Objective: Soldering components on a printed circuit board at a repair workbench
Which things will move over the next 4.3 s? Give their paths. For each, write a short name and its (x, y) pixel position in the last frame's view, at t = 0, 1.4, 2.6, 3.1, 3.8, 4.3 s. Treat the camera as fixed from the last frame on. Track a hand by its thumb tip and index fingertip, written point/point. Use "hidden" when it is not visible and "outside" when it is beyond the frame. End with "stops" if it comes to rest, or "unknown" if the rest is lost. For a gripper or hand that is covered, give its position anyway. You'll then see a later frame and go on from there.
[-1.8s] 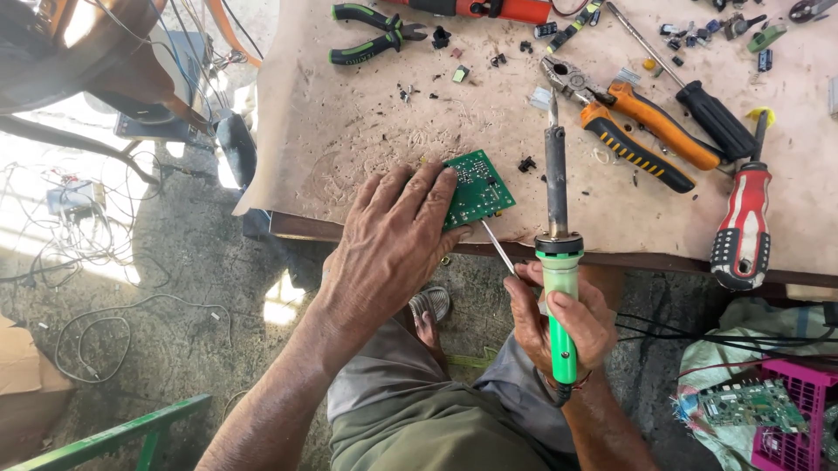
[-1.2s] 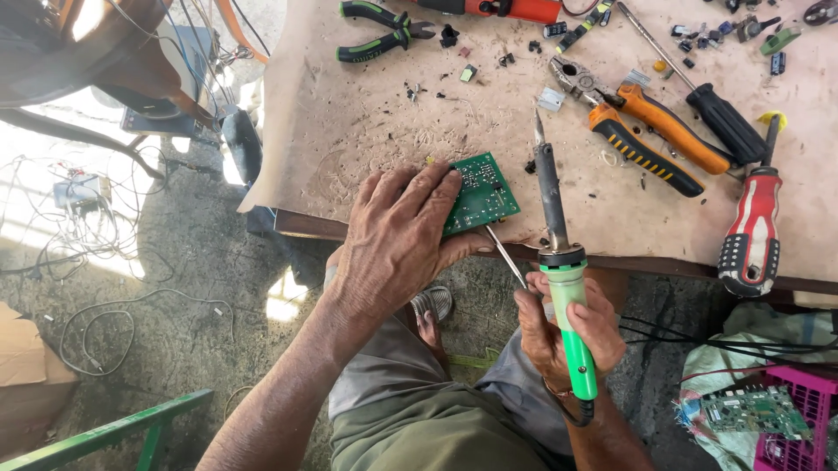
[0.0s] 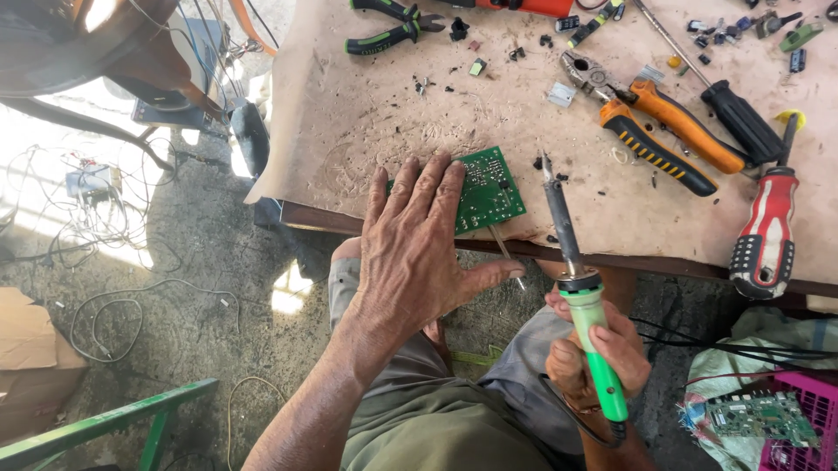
green printed circuit board: (460, 199) (468, 188) (409, 218) (390, 218) (425, 185) (425, 185)
green-handled soldering iron: (580, 288) (585, 263) (576, 297) (555, 343) (534, 322) (529, 321)
thin metal tweezers: (505, 255) (516, 231) (422, 269) (358, 295) (397, 258) (408, 262)
left hand: (523, 271)/(458, 163) (539, 253)/(463, 146) (430, 304)/(438, 297) (360, 297)/(366, 282) (398, 263)/(397, 248) (409, 270)/(406, 254)
right hand: (599, 330)/(564, 302) (538, 283)/(594, 305) (591, 352)/(545, 313) (571, 395)/(584, 378) (563, 372)/(569, 336) (558, 370)/(561, 335)

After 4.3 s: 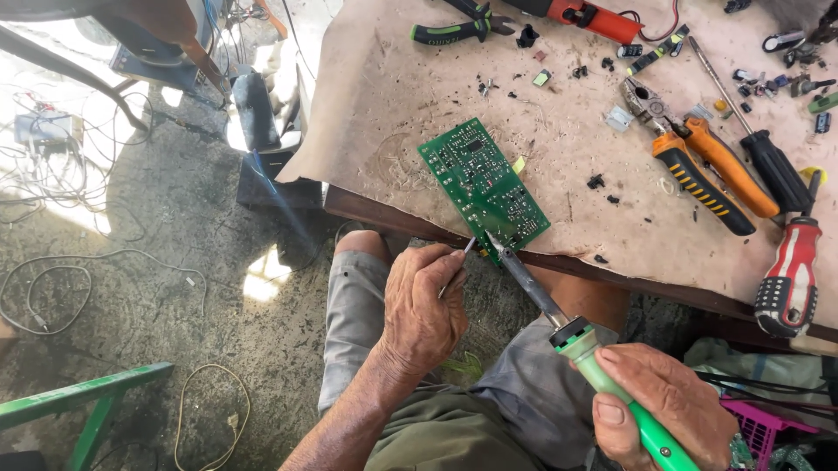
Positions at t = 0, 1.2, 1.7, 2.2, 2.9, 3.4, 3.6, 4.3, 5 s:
green-handled soldering iron: (575, 339) (572, 341) (587, 333) (608, 304) (593, 325) (581, 334) (579, 332) (565, 332) (559, 340)
right hand: (605, 391)/(608, 356) (596, 398)/(602, 365) (631, 383)/(617, 345) (665, 339)/(641, 306) (630, 370)/(635, 332) (608, 381)/(614, 348) (606, 378)/(614, 346) (589, 381)/(597, 347) (576, 382)/(575, 357)

